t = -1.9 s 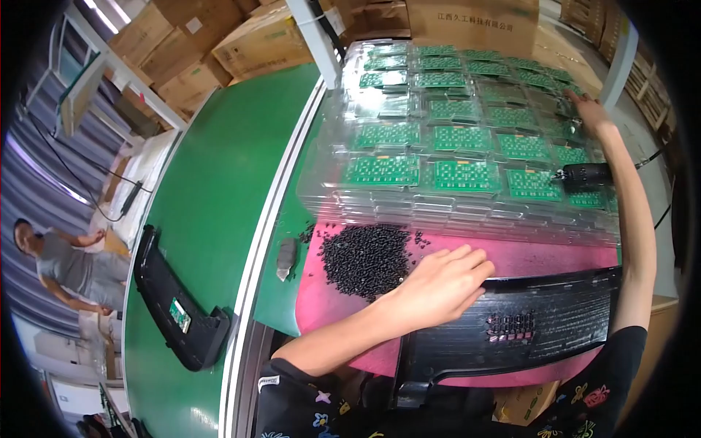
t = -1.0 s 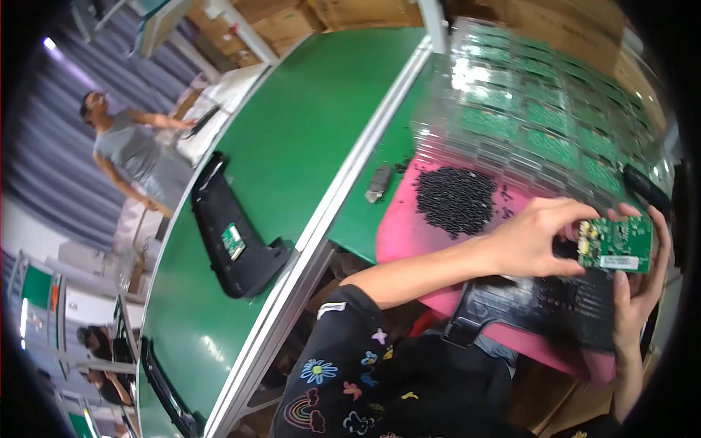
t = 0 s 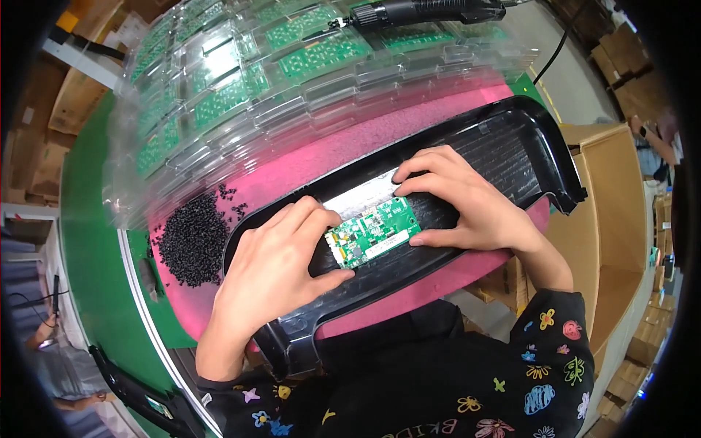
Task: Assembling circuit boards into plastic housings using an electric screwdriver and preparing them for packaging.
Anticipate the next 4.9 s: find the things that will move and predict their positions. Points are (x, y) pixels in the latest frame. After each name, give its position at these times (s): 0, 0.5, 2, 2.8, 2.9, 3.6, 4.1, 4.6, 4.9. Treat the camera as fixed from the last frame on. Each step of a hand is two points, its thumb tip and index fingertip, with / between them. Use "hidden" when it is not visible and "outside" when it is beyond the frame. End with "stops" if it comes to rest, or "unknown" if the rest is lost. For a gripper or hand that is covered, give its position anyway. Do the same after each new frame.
black electric screwdriver: (422, 11) (422, 11) outside (469, 197) (476, 202) (484, 242) (497, 214) (503, 132) (496, 136)
bunch of small black screws: hidden hidden (184, 218) (338, 234) (341, 239) (319, 234) (339, 219) (344, 228) (347, 233)
left hand: (342, 271)/(333, 224) (341, 272)/(334, 222) (180, 223)/(177, 210) (328, 235)/(332, 217) (331, 240)/(335, 224) (338, 243)/(326, 228) (327, 232)/(310, 219) (353, 268)/(342, 251) (343, 274)/(330, 257)
right hand: (420, 238)/(406, 192) (419, 237)/(405, 191) outside (657, 193)/(547, 120) (659, 208)/(571, 126) (600, 357)/(596, 252) (619, 312)/(603, 190) (579, 153)/(472, 109) (558, 180)/(455, 125)

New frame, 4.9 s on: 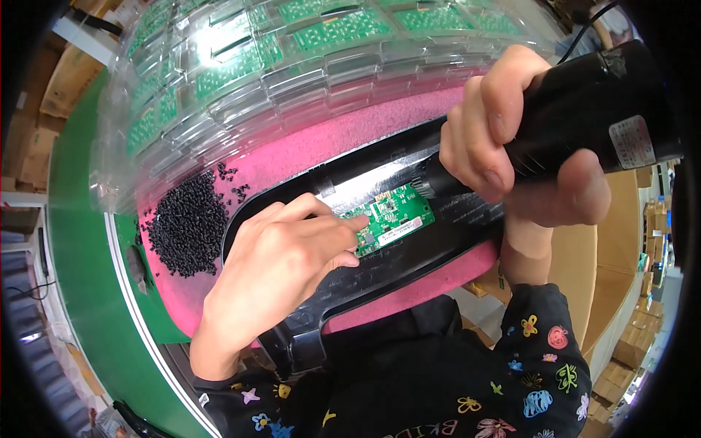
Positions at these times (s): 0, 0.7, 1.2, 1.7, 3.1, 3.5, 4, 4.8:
black electric screwdriver: (548, 126) (531, 185) (530, 203) (515, 185) (376, 211) (507, 177) (524, 205) (503, 199)
bunch of small black screws: (365, 232) (365, 248) (376, 268) (346, 226) hidden (320, 260) (344, 260) hidden
left hand: (355, 265)/(342, 246) (368, 247)/(353, 232) (365, 260)/(352, 241) (343, 230)/(339, 212) (323, 213)/(322, 198) (348, 226)/(350, 212) (353, 237)/(350, 219) (327, 194)/(321, 188)
right hand: (615, 174)/(507, 110) (663, 182)/(595, 123) (652, 231)/(600, 170) (648, 205)/(574, 132) (439, 351)/(352, 166) (663, 154)/(586, 110) (666, 232)/(617, 157) (638, 262)/(472, 161)

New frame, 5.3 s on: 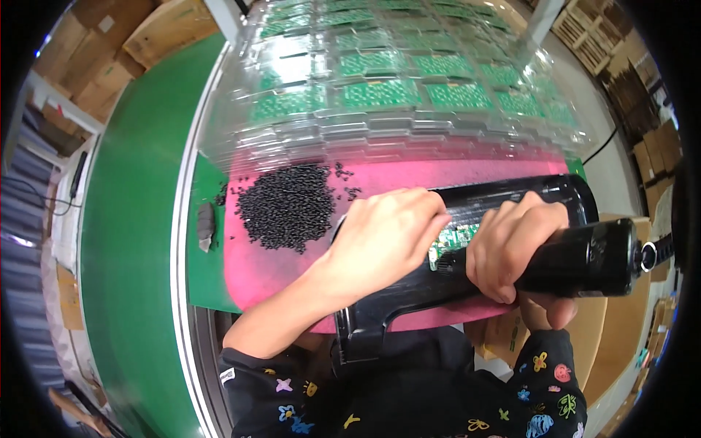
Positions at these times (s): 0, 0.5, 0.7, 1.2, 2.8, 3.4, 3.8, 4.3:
black plastic housing: (444, 272) (444, 272) (444, 272) (444, 272) (444, 272) (444, 272) (444, 272) (501, 223)
black electric screwdriver: (548, 260) (529, 244) (538, 259) (587, 262) (530, 147) (525, 155) stops
bunch of small black screws: hidden hidden hidden (475, 253) (463, 166) stops
left hand: (441, 219)/(435, 213) (434, 229)/(425, 218) (428, 249)/(423, 237) (442, 267)/(454, 241) outside unknown
right hand: (568, 340)/(520, 276) (525, 336)/(487, 269) (545, 333)/(504, 267) (645, 322)/(621, 251) (584, 158)/(571, 148) (590, 231)/(602, 181) (563, 269)/(580, 244) (572, 272)/(578, 269)

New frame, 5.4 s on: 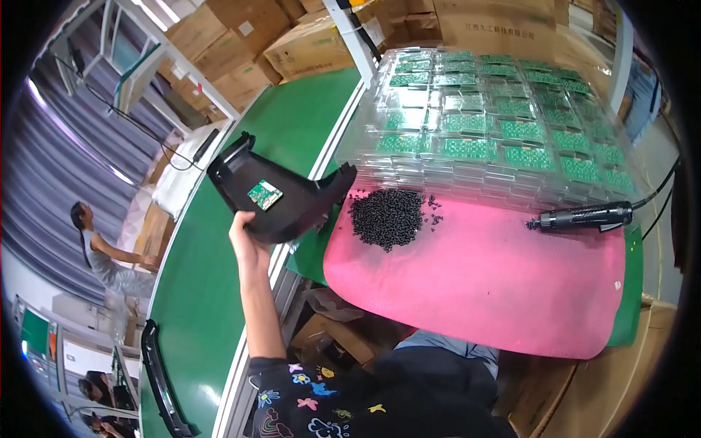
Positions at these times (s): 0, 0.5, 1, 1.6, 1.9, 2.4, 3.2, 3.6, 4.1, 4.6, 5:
green circuit board: (265, 195) (259, 165) (231, 205) stops
black plastic housing: (272, 197) (260, 162) (237, 204) stops
left hand: (248, 211)/(251, 203) (240, 167)/(247, 171) (275, 153)/(250, 140) (511, 228)/(520, 206) (504, 245)/(517, 233) (503, 235)/(514, 225) (506, 243)/(515, 236) (502, 244)/(511, 237) (493, 236)/(499, 230) (481, 233)/(484, 227) (493, 237)/(498, 232)

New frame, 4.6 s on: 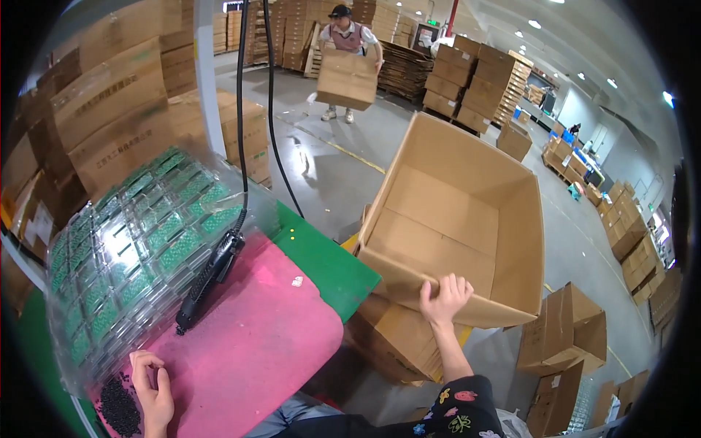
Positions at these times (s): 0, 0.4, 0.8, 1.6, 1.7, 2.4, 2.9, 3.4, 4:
empty cardboard box: (455, 224) (424, 209) (362, 183) (311, 173) stops
cardboard box with yellow tape: (403, 337) (403, 337) (403, 337) (390, 286) (363, 289) (367, 305) (412, 286) (420, 296) (420, 280)
left hand: (164, 373)/(160, 369) (174, 367)/(172, 362) (165, 370)/(161, 365) (180, 367)/(179, 362) (183, 369)/(181, 363) (178, 381)/(177, 376) (332, 369)/(351, 344) (394, 303)/(402, 290) (395, 293)/(414, 274)
right hand: (432, 280)/(440, 285) (428, 223)/(436, 231) (367, 230)/(373, 206) (446, 260)/(448, 260) (433, 273)/(436, 267) (399, 330)/(398, 295) (397, 343)/(416, 307) (396, 372)/(396, 373) (467, 331)/(463, 329)

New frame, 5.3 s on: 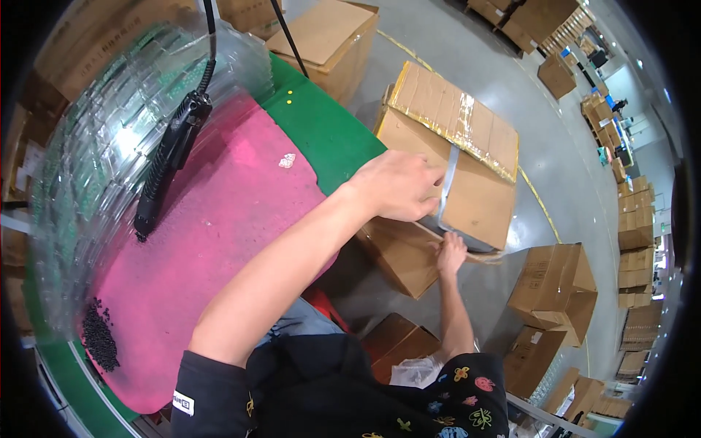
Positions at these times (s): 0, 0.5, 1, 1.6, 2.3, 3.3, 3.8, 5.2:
cardboard box with yellow tape: (444, 181) (441, 208) (454, 212) (435, 205) (427, 195) (427, 195) (427, 195) hidden
white foam wrapping sheet: hidden hidden (454, 189) (454, 189) (454, 189) (474, 168) (503, 172) hidden
black plastic housing: hidden hidden hidden hidden hidden (442, 196) (539, 190) (199, 294)
left hand: (431, 199)/(429, 183) (430, 199)/(425, 185) (425, 195)/(420, 188) (421, 194)/(415, 189) (418, 192)/(413, 187) (419, 184)/(413, 183) (415, 185)/(428, 178) (156, 262)/(150, 250)
right hand: (429, 243)/(443, 241) (401, 235)/(407, 232) (498, 294)/(509, 300) (391, 199)/(387, 201) (406, 251)/(422, 236) (481, 230)/(487, 218) (566, 225)/(572, 205) (316, 135)/(325, 94)

